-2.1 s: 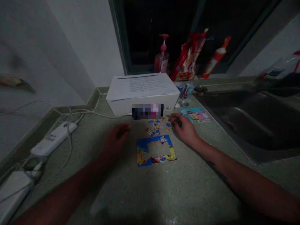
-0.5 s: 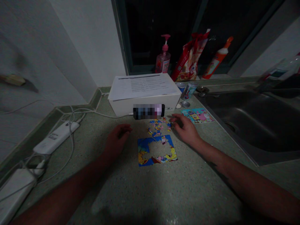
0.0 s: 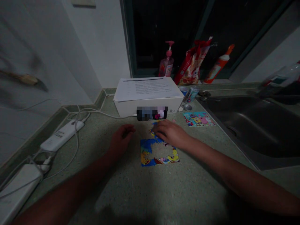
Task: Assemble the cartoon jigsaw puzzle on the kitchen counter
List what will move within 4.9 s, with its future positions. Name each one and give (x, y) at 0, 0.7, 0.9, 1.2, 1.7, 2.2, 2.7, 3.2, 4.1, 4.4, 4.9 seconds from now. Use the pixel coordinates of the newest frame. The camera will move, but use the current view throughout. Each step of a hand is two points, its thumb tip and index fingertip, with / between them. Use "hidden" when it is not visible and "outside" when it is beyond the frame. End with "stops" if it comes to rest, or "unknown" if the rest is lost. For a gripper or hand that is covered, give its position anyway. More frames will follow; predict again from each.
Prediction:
blue and yellow jigsaw piece: (153, 132) hidden hidden hidden hidden (152, 132) (153, 131) (152, 131) (150, 131) (144, 132) (140, 134)
right hand: (156, 133)/(153, 134) (152, 131)/(149, 132) (152, 131)/(150, 132) (152, 131)/(149, 132) (153, 131)/(150, 132) (154, 131)/(150, 131) (154, 132)/(150, 131) (154, 132)/(150, 130) (152, 130)/(148, 131) (147, 131)/(144, 131) (143, 134)/(141, 133)

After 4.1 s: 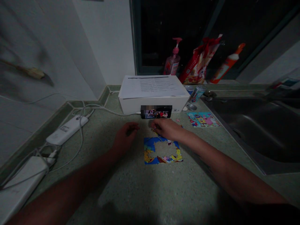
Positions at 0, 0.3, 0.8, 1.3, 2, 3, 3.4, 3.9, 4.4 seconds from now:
blue and yellow jigsaw piece: (153, 129) (148, 130) (144, 132) (142, 132) (142, 133) (157, 148) (156, 148) (164, 138) (170, 143)
right hand: (155, 128)/(151, 129) (151, 129)/(147, 129) (146, 132)/(144, 131) (144, 135)/(142, 131) (147, 135)/(145, 133) (160, 150)/(159, 149) (160, 150)/(159, 149) (167, 141)/(166, 139) (173, 146)/(172, 144)

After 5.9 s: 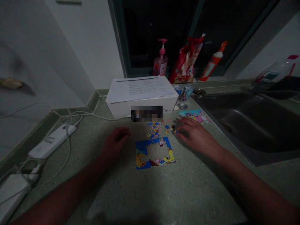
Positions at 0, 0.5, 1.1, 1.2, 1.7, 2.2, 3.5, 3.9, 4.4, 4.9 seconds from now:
right hand: (178, 133)/(177, 132) (179, 135)/(177, 135) (179, 136)/(177, 136) (179, 136)/(177, 136) (178, 135)/(177, 135) (175, 130)/(171, 129) (179, 128)/(175, 129) (177, 130)/(173, 131) (174, 130)/(173, 129) (179, 129)/(175, 131)

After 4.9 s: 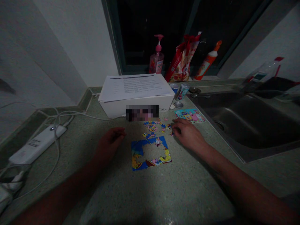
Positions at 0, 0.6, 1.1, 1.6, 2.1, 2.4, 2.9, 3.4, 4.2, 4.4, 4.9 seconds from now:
yellow, white and dark jigsaw piece: (170, 126) (169, 128) (167, 129) (167, 130) (166, 130) (166, 130) (166, 130) (166, 129) (166, 130) stops
right hand: (175, 128)/(171, 130) (172, 130)/(168, 130) (171, 130)/(167, 131) (169, 132)/(165, 128) (169, 131)/(165, 129) (168, 131)/(164, 128) (167, 131)/(165, 129) (168, 131)/(165, 128) (167, 133)/(166, 130) (168, 132)/(166, 130) (169, 132)/(167, 133)

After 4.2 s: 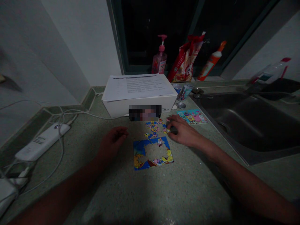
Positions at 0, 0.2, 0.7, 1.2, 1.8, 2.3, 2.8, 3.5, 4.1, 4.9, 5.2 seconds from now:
yellow, white and dark jigsaw piece: (168, 131) (168, 131) (168, 133) (167, 133) (158, 145) (148, 153) (147, 155) (146, 155) (147, 154) (158, 146) (162, 149)
left hand: (126, 135)/(125, 130) (127, 135)/(126, 130) (127, 135)/(125, 130) (127, 137)/(126, 131) (131, 142)/(132, 139) (145, 154)/(144, 154) (144, 154)/(141, 153) (143, 154)/(140, 152) (143, 154)/(140, 153) (128, 139)/(129, 136) (125, 135)/(125, 133)
right hand: (169, 133)/(168, 130) (170, 133)/(168, 130) (172, 133)/(169, 134) (170, 133)/(168, 134) (160, 144)/(159, 145) (150, 153)/(149, 154) (148, 159)/(144, 153) (150, 157)/(147, 152) (150, 157)/(147, 153) (162, 147)/(160, 143) (166, 150)/(163, 146)

